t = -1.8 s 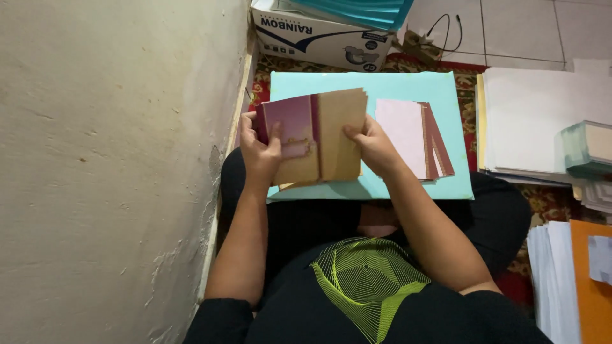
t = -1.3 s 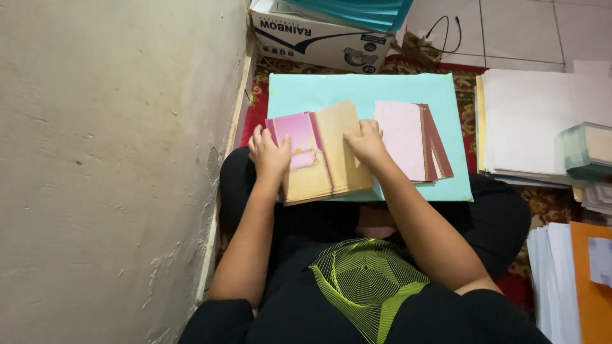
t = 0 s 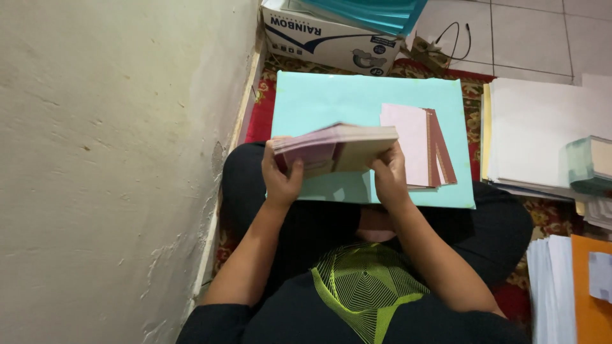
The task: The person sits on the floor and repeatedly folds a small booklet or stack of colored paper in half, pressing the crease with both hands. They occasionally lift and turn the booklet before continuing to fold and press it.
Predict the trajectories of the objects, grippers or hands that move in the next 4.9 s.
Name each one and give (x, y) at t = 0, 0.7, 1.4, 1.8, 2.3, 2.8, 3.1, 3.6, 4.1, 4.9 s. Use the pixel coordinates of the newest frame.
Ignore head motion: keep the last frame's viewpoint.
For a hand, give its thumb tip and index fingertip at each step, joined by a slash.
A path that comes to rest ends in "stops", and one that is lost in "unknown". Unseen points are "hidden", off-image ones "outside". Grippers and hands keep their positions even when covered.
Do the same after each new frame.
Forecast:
left hand: (301, 156)/(292, 147) (312, 157)/(279, 137) (307, 162)/(310, 149) (295, 149)/(288, 130) (328, 134)/(326, 113) (332, 132)/(331, 115) (333, 142)/(330, 122) (329, 138)/(327, 114) (334, 139)/(332, 116) (334, 148)/(331, 123)
right hand: (371, 166)/(372, 138) (358, 165)/(355, 150) (369, 158)/(414, 115) (362, 157)/(365, 140) (343, 138)/(351, 131) (336, 150)/(335, 124) (340, 148)/(338, 127) (344, 145)/(338, 131) (339, 142)/(339, 138) (342, 143)/(340, 134)

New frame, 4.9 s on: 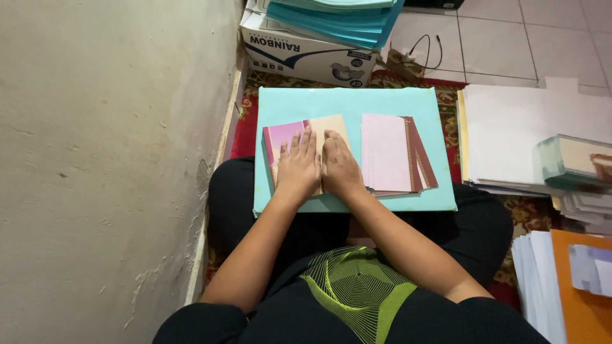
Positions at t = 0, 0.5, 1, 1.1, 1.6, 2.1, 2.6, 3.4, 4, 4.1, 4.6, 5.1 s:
left hand: (318, 157)/(314, 133) (315, 157)/(310, 139) (313, 156)/(312, 141) (313, 156)/(313, 141) (312, 156)/(312, 142) (313, 157)/(313, 142) (311, 158)/(312, 143) (318, 156)/(323, 141) (315, 156)/(320, 138) (318, 157)/(322, 138) (318, 166)/(315, 147) (328, 158)/(325, 137)
right hand: (325, 152)/(323, 143) (326, 160)/(327, 156) (325, 159)/(326, 156) (325, 159)/(326, 156) (325, 160)/(326, 156) (323, 160)/(326, 156) (323, 158)/(324, 156) (327, 159)/(329, 156) (320, 166)/(323, 159) (321, 165)/(324, 158) (324, 170)/(322, 166) (336, 159)/(335, 153)

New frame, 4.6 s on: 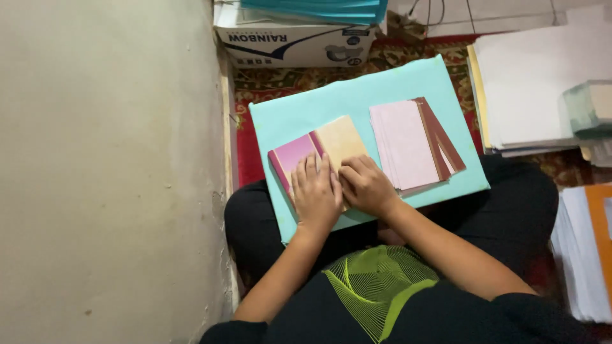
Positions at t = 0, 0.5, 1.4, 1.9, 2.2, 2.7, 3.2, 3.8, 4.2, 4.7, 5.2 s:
pink and cream card: (406, 144) (406, 144) (419, 139) (422, 137) (422, 147) (342, 165) (335, 165) stops
left hand: (334, 177)/(327, 155) (344, 165)/(336, 142) (398, 221)/(389, 225) (393, 220)/(385, 228) (367, 198)/(372, 196) (314, 179)/(306, 175) (309, 183)/(281, 165) (324, 184)/(298, 165) (325, 182)/(296, 161) (325, 183)/(292, 163) (340, 151)/(330, 127)
right hand: (341, 178)/(339, 174) (352, 165)/(350, 159) (421, 168)/(460, 136) (432, 167)/(460, 129) (407, 176)/(403, 169) (356, 191)/(361, 163) (366, 209)/(368, 157) (363, 210)/(364, 159) (338, 175)/(323, 159) (347, 171)/(334, 149) (359, 173)/(344, 149)

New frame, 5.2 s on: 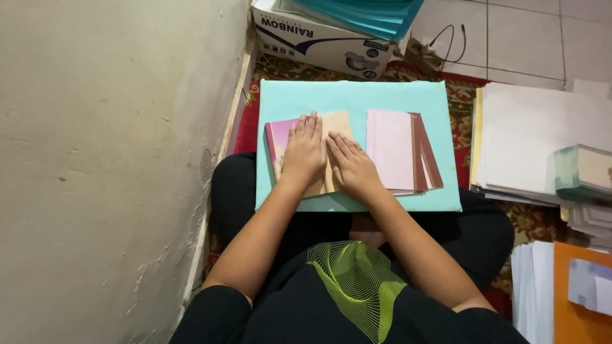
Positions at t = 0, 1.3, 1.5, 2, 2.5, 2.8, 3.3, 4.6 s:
pink and cream card: (394, 150) (394, 150) (394, 150) (394, 150) (394, 150) (394, 150) (394, 149) (317, 153)
left hand: (323, 142)/(320, 119) (317, 140)/(316, 127) (318, 141)/(317, 127) (319, 142)/(316, 131) (317, 142)/(314, 133) (317, 143)/(315, 134) (315, 141)/(314, 136) (293, 148)/(277, 144)
right hand: (336, 165)/(327, 140) (325, 161)/(327, 134) (325, 161)/(328, 138) (327, 160)/(328, 138) (349, 171)/(353, 161) (377, 180)/(417, 157) (379, 180)/(426, 151) (328, 185)/(343, 155)

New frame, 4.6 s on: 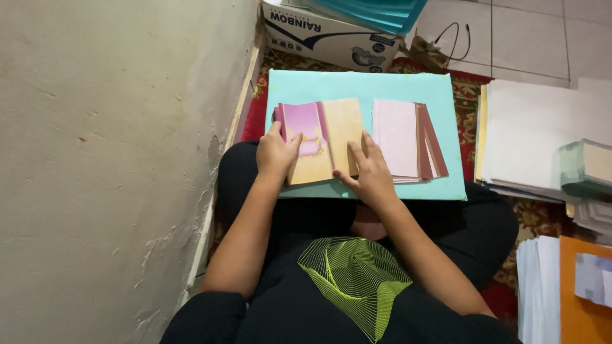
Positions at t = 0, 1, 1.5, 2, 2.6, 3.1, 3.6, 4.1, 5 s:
left hand: (300, 135)/(285, 132) (316, 127)/(314, 107) (317, 127)/(315, 106) (313, 130)/(309, 106) (316, 130)/(310, 105) (317, 130)/(310, 105) (314, 129)/(311, 106) (318, 132)/(311, 107) (336, 160)/(333, 133)
right hand: (334, 171)/(349, 142) (335, 160)/(345, 144) (330, 189)/(325, 146) (326, 186)/(322, 138) (326, 143)/(327, 118) (321, 133)/(317, 108) (324, 153)/(317, 127) (328, 166)/(320, 136) (340, 130)/(338, 108)

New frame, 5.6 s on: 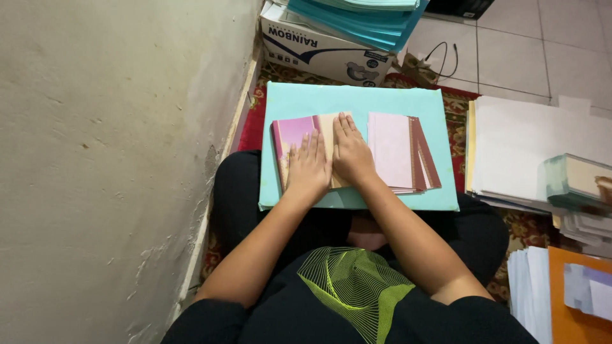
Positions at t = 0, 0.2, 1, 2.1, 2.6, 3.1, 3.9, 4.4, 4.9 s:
pink and cream card: (393, 151) (393, 151) (393, 151) (395, 150) (393, 146) (336, 157) (320, 152) stops
left hand: (330, 161)/(321, 136) (330, 168)/(321, 141) (329, 167)/(324, 139) (329, 166)/(325, 139) (331, 164)/(321, 145) (306, 156)/(299, 166) (294, 154)/(281, 137) (299, 155)/(282, 138) (311, 156)/(306, 137)
right hand: (341, 144)/(335, 120) (341, 145)/(336, 120) (344, 146)/(339, 126) (388, 178)/(422, 165) (392, 169)/(402, 154) (315, 208)/(319, 183) (334, 192)/(350, 155) (332, 187)/(348, 159) (330, 173)/(322, 154)

